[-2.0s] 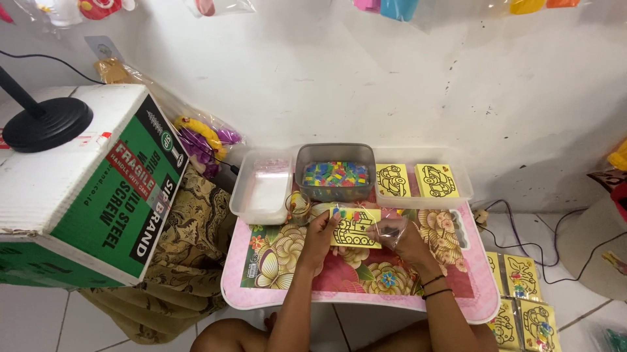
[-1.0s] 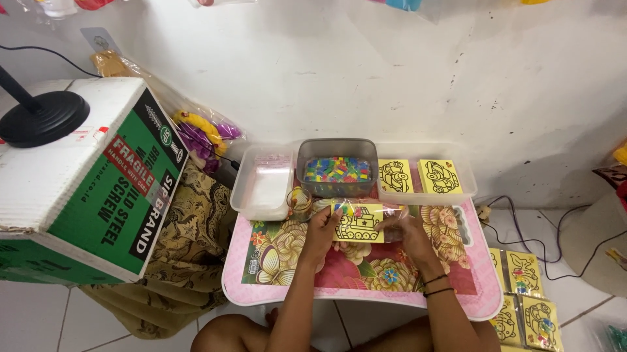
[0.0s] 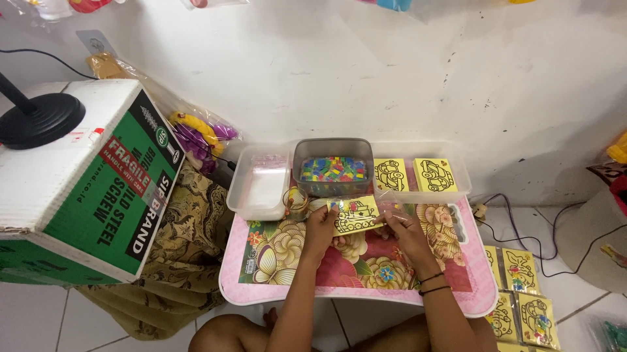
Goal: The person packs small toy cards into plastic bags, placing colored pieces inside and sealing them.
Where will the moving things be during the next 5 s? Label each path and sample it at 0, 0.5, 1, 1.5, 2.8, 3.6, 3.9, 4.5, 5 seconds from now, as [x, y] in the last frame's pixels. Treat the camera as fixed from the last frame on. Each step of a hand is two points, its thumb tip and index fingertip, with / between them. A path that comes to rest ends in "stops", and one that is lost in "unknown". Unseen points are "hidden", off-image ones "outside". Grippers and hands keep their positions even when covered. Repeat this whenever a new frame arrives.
yellow ship card in clear bag with colored pieces: [356, 215] [355, 216] [356, 219] [356, 219] [355, 220] [357, 225] [358, 225] [372, 218] [368, 242]
left hand: [335, 208]/[343, 215] [334, 209]/[342, 214] [335, 209]/[342, 214] [335, 209]/[342, 216] [337, 209]/[344, 217] [338, 211]/[345, 219] [338, 211]/[344, 219] [343, 220]/[351, 227] [347, 219]/[343, 203]
right hand: [388, 212]/[378, 222] [395, 207]/[377, 217] [387, 213]/[372, 222] [392, 219]/[378, 220] [388, 222]/[378, 216] [387, 222]/[363, 218] [384, 226]/[361, 221] [396, 210]/[424, 189] [382, 219]/[402, 190]

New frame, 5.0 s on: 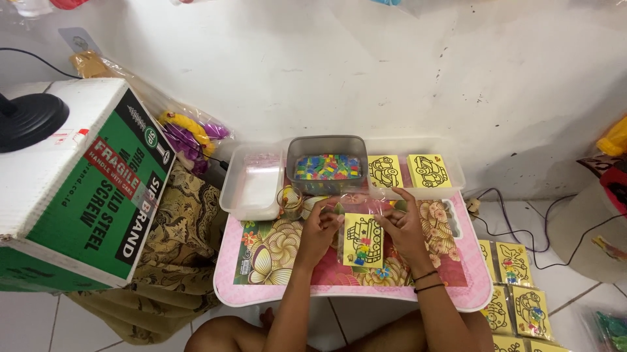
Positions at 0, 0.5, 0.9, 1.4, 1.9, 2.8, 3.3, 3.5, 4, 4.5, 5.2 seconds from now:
left hand: [341, 217]/[337, 201] [339, 215]/[340, 205] [337, 215]/[342, 213] [334, 217]/[340, 210] [336, 216]/[339, 214] [361, 236]/[359, 215] [361, 235]/[359, 215] [361, 235]/[359, 215] [361, 238]/[359, 216] [342, 223]/[343, 211] [355, 217]/[347, 204]
right hand: [376, 217]/[396, 187] [371, 219]/[375, 205] [371, 217]/[373, 212] [374, 215]/[375, 207] [375, 215]/[375, 212] [363, 232]/[364, 213] [363, 233]/[364, 214] [364, 232]/[365, 214] [375, 224]/[380, 211] [386, 224]/[391, 209] [386, 221]/[389, 208]

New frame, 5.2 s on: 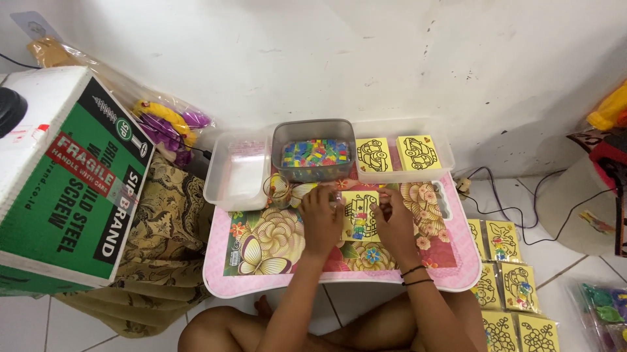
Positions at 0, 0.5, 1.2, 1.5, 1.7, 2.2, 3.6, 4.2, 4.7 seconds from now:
yellow ship card in clear bag with colored pieces: [361, 215] [363, 215] [363, 215] [366, 215] [366, 216] [367, 220] [534, 264] [525, 278] [519, 269]
left hand: [344, 202]/[335, 189] [364, 221]/[360, 199] [364, 219]/[361, 197] [365, 223]/[361, 199] [366, 224]/[363, 197] [348, 214]/[328, 185] [345, 213]/[349, 206] [351, 215]/[355, 213] [351, 212]/[355, 211]
right hand: [375, 204]/[378, 191] [374, 203]/[374, 194] [374, 199]/[383, 185] [371, 203]/[380, 191] [378, 207]/[383, 194] [382, 203]/[387, 188] [551, 259]/[559, 247] [546, 274]/[549, 271] [516, 271]/[527, 256]

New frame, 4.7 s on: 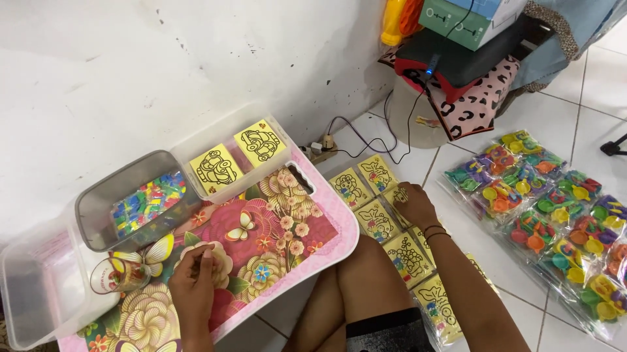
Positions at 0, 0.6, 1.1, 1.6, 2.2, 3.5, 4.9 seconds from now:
clear plastic bag: hidden hidden hidden hidden hidden [134, 231] [206, 234]
left hand: [208, 253]/[214, 248] [202, 261]/[210, 252] [144, 288]/[156, 276] [58, 332]/[78, 314] [76, 290]/[56, 286] [135, 255]/[144, 235] [211, 254]/[205, 249]
right hand: [397, 204]/[400, 186] [332, 173]/[337, 148] [184, 273]/[201, 271] [186, 246]/[215, 257] [199, 237]/[220, 249] [203, 226]/[194, 247] [216, 217]/[219, 195]

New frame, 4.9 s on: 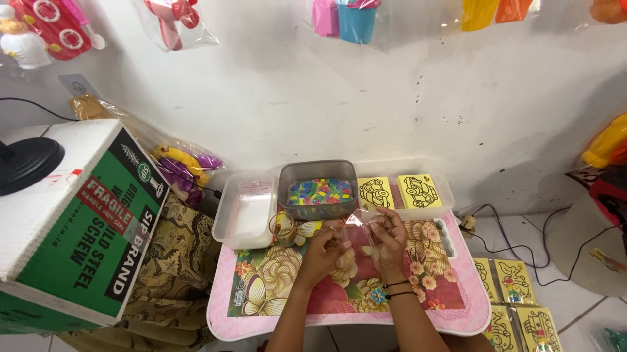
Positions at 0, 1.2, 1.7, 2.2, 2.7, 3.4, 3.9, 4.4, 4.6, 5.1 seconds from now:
left hand: [352, 247]/[347, 242] [333, 238]/[331, 239] [333, 238]/[329, 220] [338, 242]/[341, 246] [334, 235]/[333, 255] [334, 233]/[331, 257] [334, 235]/[332, 257] [328, 231]/[333, 247] [328, 233]/[336, 243] [326, 230]/[335, 241]
right hand: [373, 222]/[381, 208] [373, 233]/[375, 231] [381, 225]/[381, 227] [382, 223]/[383, 224] [385, 221]/[386, 225] [396, 217]/[383, 227] [406, 218]/[392, 209] [415, 192]/[413, 192] [409, 191]/[417, 179] [409, 199]/[417, 192]

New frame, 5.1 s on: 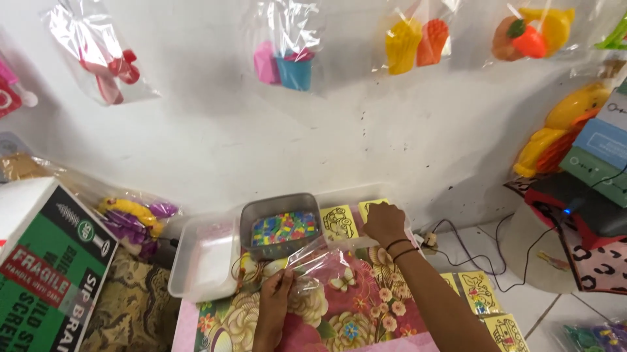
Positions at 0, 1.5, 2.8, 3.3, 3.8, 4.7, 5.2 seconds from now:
yellow car picture card: [372, 209] [374, 240] [368, 247] [368, 250] [366, 252] [358, 258] [354, 263]
left hand: [289, 271]/[300, 281] [288, 272]/[297, 283] [294, 274]/[301, 293] [294, 275]/[300, 293] [295, 275]/[303, 291] [303, 280]/[307, 297] [309, 286]/[308, 306]
right hand: [369, 227]/[376, 219] [394, 241]/[391, 234] [387, 256]/[396, 240] [388, 255]/[395, 239] [387, 256]/[393, 240] [372, 260]/[382, 240] [358, 267]/[374, 242]

